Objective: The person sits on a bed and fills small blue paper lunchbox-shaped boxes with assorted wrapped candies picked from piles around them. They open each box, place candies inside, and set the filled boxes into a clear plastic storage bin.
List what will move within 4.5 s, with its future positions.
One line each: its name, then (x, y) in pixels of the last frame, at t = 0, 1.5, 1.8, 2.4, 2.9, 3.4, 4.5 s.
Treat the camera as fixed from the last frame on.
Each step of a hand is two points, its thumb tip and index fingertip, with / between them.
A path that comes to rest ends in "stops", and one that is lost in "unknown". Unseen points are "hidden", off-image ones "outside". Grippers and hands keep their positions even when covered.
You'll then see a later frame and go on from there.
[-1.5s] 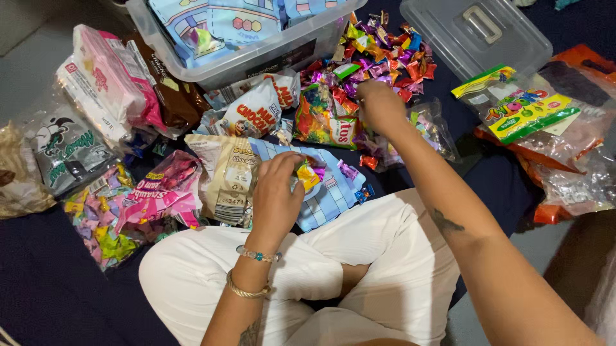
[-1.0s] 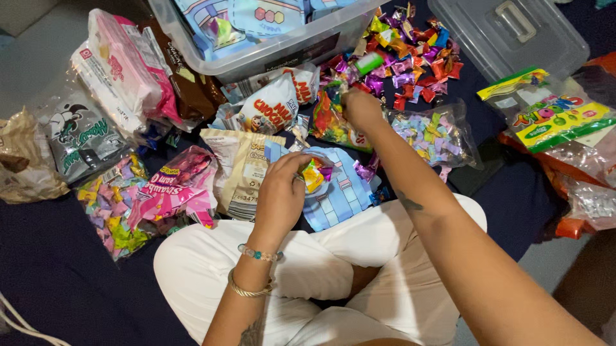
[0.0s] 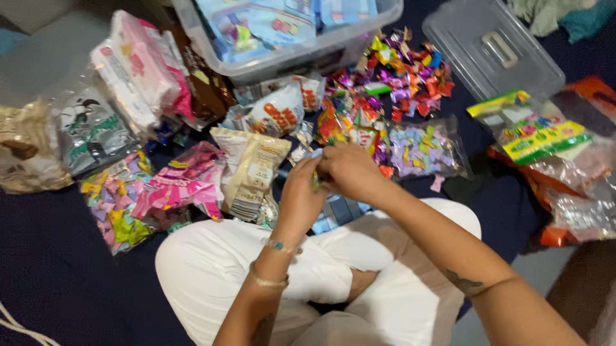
blue printed treat pouch: (321, 178) (304, 181) (301, 173) (308, 198) (310, 223) (278, 201) (150, 179)
white milk chocolate bag: (277, 108) (285, 97) (259, 104) (276, 105) stops
beige striped chocolate bag: (249, 173) (249, 173) (249, 173) (249, 173) (249, 173) (249, 173) (258, 146)
pink strawberry candy bag: (152, 194) (152, 194) (152, 194) (152, 194) (152, 194) (152, 194) (86, 199)
small bunch of green and white wrapped candies: hidden hidden hidden hidden (304, 142) (309, 168) hidden
left hand: (322, 186)/(321, 157) (295, 193)/(298, 167) (292, 186)/(292, 158) (298, 211)/(304, 185) (291, 234)/(303, 208) (268, 217)/(265, 186) (127, 200)/(117, 165)
right hand: (322, 176)/(324, 172) (251, 114)/(249, 112) (259, 108)/(265, 103) (312, 142)/(303, 134) (314, 150)/(311, 146) (308, 165)/(307, 160) (263, 202)/(263, 199)

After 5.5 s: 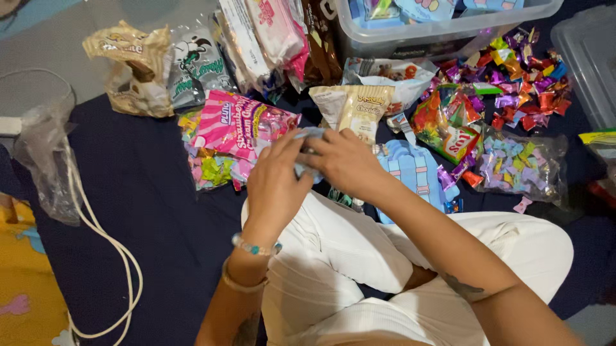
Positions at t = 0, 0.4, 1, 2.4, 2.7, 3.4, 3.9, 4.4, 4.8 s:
blue printed treat pouch: (306, 154) (277, 157) (229, 157) (307, 159) (348, 164) (449, 204) (522, 193) (509, 222) (528, 224)
pink strawberry candy bag: (236, 135) (236, 135) (236, 122) (244, 138) stops
left hand: (308, 173)/(302, 135) (263, 175)/(257, 141) (206, 171)/(204, 140) (289, 175)/(293, 145) (336, 178)/(347, 149) (451, 196)/(436, 174) (493, 230)/(502, 197) (472, 238)/(478, 224) (482, 244)/(489, 235)
right hand: (319, 167)/(300, 155) (342, 113)/(332, 105) (272, 150)/(278, 145) (310, 192)/(297, 176) (356, 197)/(341, 184) (466, 214)/(472, 198) (513, 232)/(550, 221) (510, 267)/(529, 261) (527, 249)/(559, 246)

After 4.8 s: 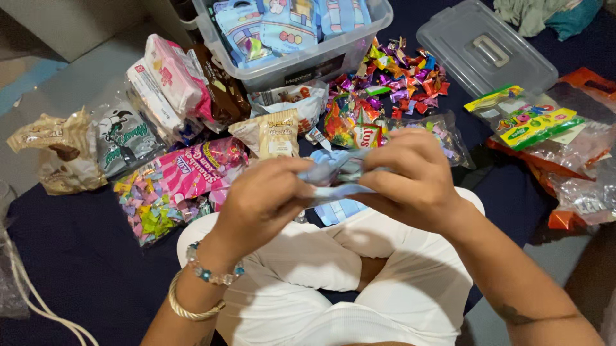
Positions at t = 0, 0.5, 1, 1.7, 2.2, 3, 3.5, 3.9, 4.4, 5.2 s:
blue printed treat pouch: (335, 175) (333, 180) (331, 195) (328, 179) (333, 164) (340, 178) (337, 177) (331, 174) (323, 168) (335, 172)
left hand: (312, 200)/(305, 190) (318, 205)/(312, 200) (313, 181)/(303, 144) (310, 159)/(315, 158) (323, 178)/(320, 148) (330, 158)/(330, 157) (327, 171)/(328, 162) (326, 169)/(324, 167) (307, 166)/(296, 169) (314, 177)/(315, 169)
right hand: (349, 195)/(358, 184) (353, 198)/(355, 199) (357, 178)/(367, 171) (352, 166)/(359, 144) (340, 178)/(353, 164) (334, 210)/(321, 162) (360, 162)/(366, 157) (344, 169)/(345, 159) (350, 158)/(364, 154) (348, 181)/(358, 167)

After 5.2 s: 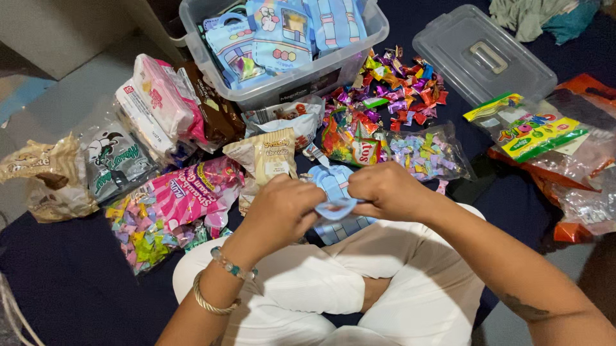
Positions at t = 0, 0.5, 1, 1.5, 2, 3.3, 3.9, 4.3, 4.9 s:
blue printed treat pouch: (335, 202) (331, 114) (328, 41) stops
blue printed treat pouch: (343, 223) (343, 223) (339, 199) (344, 208) (345, 209) (358, 212) (356, 221) (362, 216) (375, 220)
left hand: (313, 212)/(314, 204) (263, 23)/(271, 18) (327, 190)/(327, 172) (331, 195)/(329, 189) (351, 213)/(325, 217) (350, 208)/(347, 210) (351, 204)/(351, 194) (345, 210)/(347, 199) (355, 230)/(363, 224)

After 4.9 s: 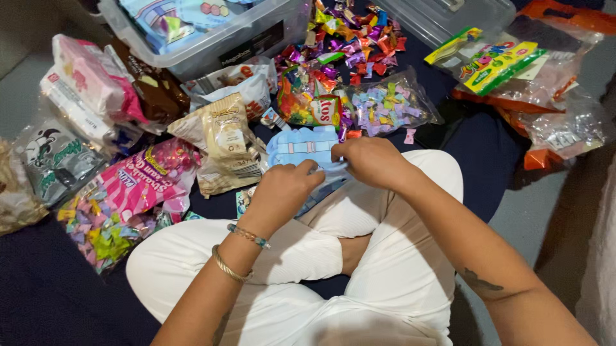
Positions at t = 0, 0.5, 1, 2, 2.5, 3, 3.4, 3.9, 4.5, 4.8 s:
blue printed treat pouch: (327, 168) (356, 133) (368, 120) (362, 126) (363, 127) (362, 125) (362, 129) (368, 116) (352, 121) (357, 120)
clear bag of pastel candies: (392, 104) (392, 104) (386, 99) (388, 96) (389, 93) (389, 88) (397, 85) (403, 88) (420, 78) (397, 121)
yellow wrapped candy: hidden hidden hidden hidden hidden hidden hidden hidden (396, 121) (423, 102)
left hand: (309, 183)/(317, 175) (337, 140)/(345, 126) (349, 131)/(357, 116) (345, 135)/(351, 122) (345, 137)/(351, 125) (345, 137)/(349, 128) (347, 136)/(349, 133) (367, 139)/(365, 142) (375, 137)/(373, 128) (374, 138)/(373, 132)
right hand: (350, 166)/(340, 159) (417, 139)/(407, 131) (422, 96)/(416, 91) (406, 106)/(404, 92) (402, 104)/(404, 96) (396, 105)/(402, 93) (418, 106)/(416, 105) (400, 120)/(400, 115) (403, 124)/(397, 117) (427, 108)/(425, 98)

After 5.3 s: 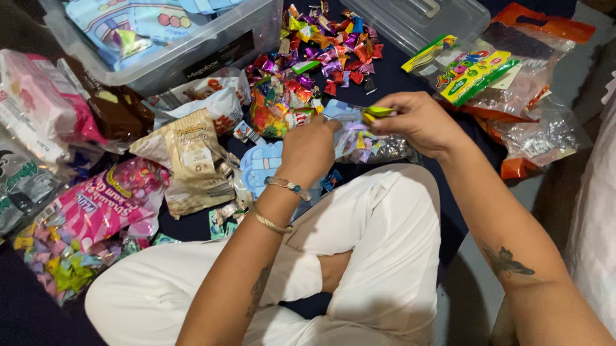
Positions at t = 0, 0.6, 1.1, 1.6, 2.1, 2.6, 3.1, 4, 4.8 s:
blue printed treat pouch: (339, 125) (321, 153) (313, 146) (323, 144) (347, 126) (341, 123) (319, 130) (318, 117) (312, 118)
clear bag of pastel candies: (375, 142) (375, 142) (375, 142) (375, 142) (374, 133) (369, 128) (360, 135) stops
yellow wrapped candy: (378, 112) (333, 137) hidden hidden hidden hidden hidden hidden hidden
left hand: (325, 147)/(338, 129) (309, 170)/(316, 142) (303, 170)/(310, 142) (313, 170)/(322, 140) (326, 158)/(341, 133) (328, 150)/(336, 128) (316, 149)/(318, 122) (313, 141)/(318, 123) (310, 143)/(312, 121)
right hand: (376, 126)/(371, 116) (346, 151)/(334, 138) (338, 123)/(331, 117) (399, 127)/(390, 125) (379, 134)/(370, 119) (389, 121)/(394, 118) (357, 89)/(353, 83) (343, 57)/(341, 49) (329, 48)/(332, 43)

